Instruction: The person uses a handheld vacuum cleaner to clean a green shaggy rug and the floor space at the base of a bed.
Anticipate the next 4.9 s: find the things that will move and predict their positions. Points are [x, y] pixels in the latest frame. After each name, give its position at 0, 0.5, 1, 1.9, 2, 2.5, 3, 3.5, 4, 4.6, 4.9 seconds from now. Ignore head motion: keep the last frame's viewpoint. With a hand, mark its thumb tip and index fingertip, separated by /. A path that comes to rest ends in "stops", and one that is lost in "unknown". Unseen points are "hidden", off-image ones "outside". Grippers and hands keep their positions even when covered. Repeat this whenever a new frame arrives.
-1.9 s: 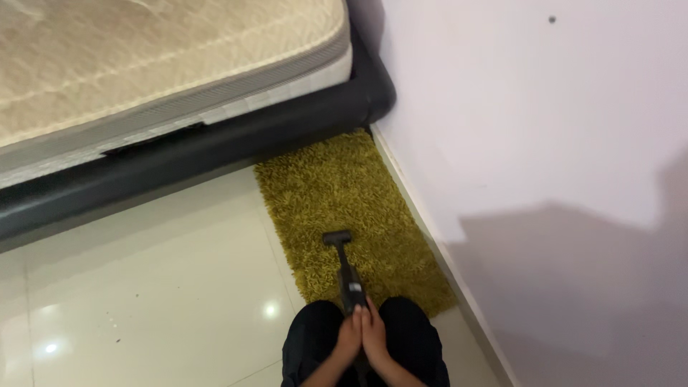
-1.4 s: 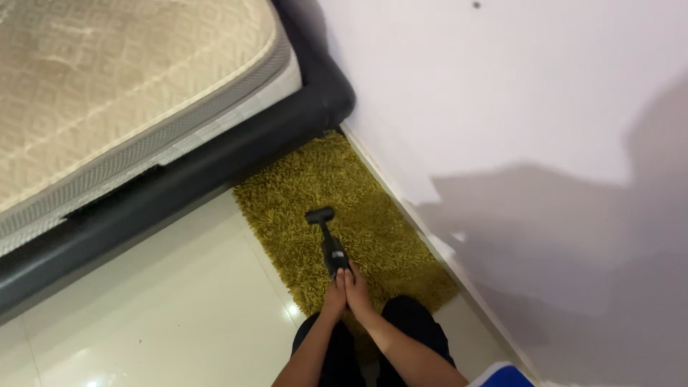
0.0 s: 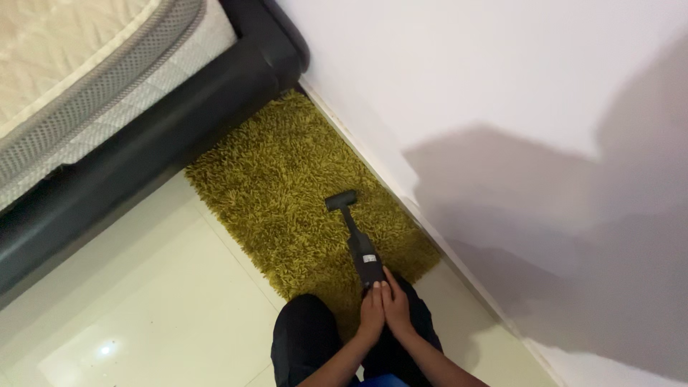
black handheld vacuum cleaner: [365, 256] [325, 189] [335, 186] [300, 117] [291, 106] [296, 121] [293, 96] [306, 138] [303, 120] [309, 135] [292, 90]
left hand: [377, 284]/[387, 287] [332, 206]/[340, 223] [350, 230]/[353, 235] [311, 153]/[325, 166] [299, 137]/[315, 154] [303, 152]/[317, 166] [297, 121]/[309, 132] [312, 172]/[323, 181] [305, 144]/[317, 153] [317, 159]/[325, 171] [294, 111]/[311, 124]
right hand: [383, 282]/[385, 268] [338, 206]/[342, 196] [359, 228]/[359, 206] [323, 155]/[321, 136] [314, 138]/[312, 119] [316, 155]/[315, 138] [311, 119]/[312, 102] [325, 172]/[325, 154] [318, 145]/[320, 129] [331, 165]/[329, 150] [309, 113]/[308, 100]

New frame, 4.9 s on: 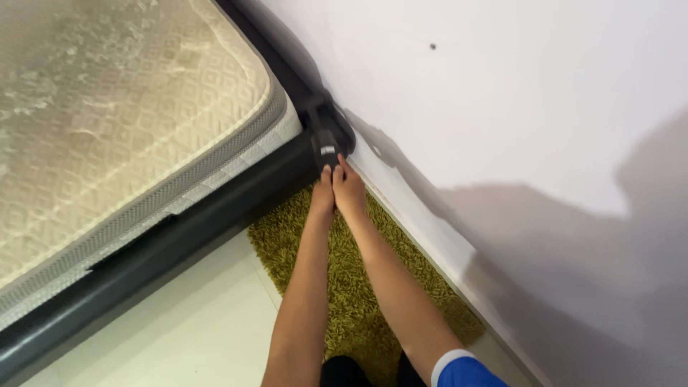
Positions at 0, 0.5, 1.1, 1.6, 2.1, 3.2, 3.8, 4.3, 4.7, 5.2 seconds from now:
black handheld vacuum cleaner: [325, 148] [312, 91] [314, 108] [350, 153] [345, 157] [303, 94] [361, 236] [370, 322] [338, 272] [362, 331]
left hand: [326, 165]/[342, 177] [316, 102]/[329, 115] [322, 122]/[329, 128] [364, 167]/[369, 181] [356, 173]/[368, 182] [313, 141]/[311, 137] [386, 264]/[392, 267] [372, 345]/[396, 351] [342, 281]/[362, 295] [375, 351]/[392, 357]
right hand: [338, 167]/[338, 156] [328, 101]/[328, 94] [334, 122]/[331, 116] [376, 168]/[371, 161] [369, 173]/[365, 163] [325, 110]/[320, 102] [386, 260]/[384, 246] [382, 355]/[384, 330] [350, 281]/[352, 272] [378, 361]/[377, 336]

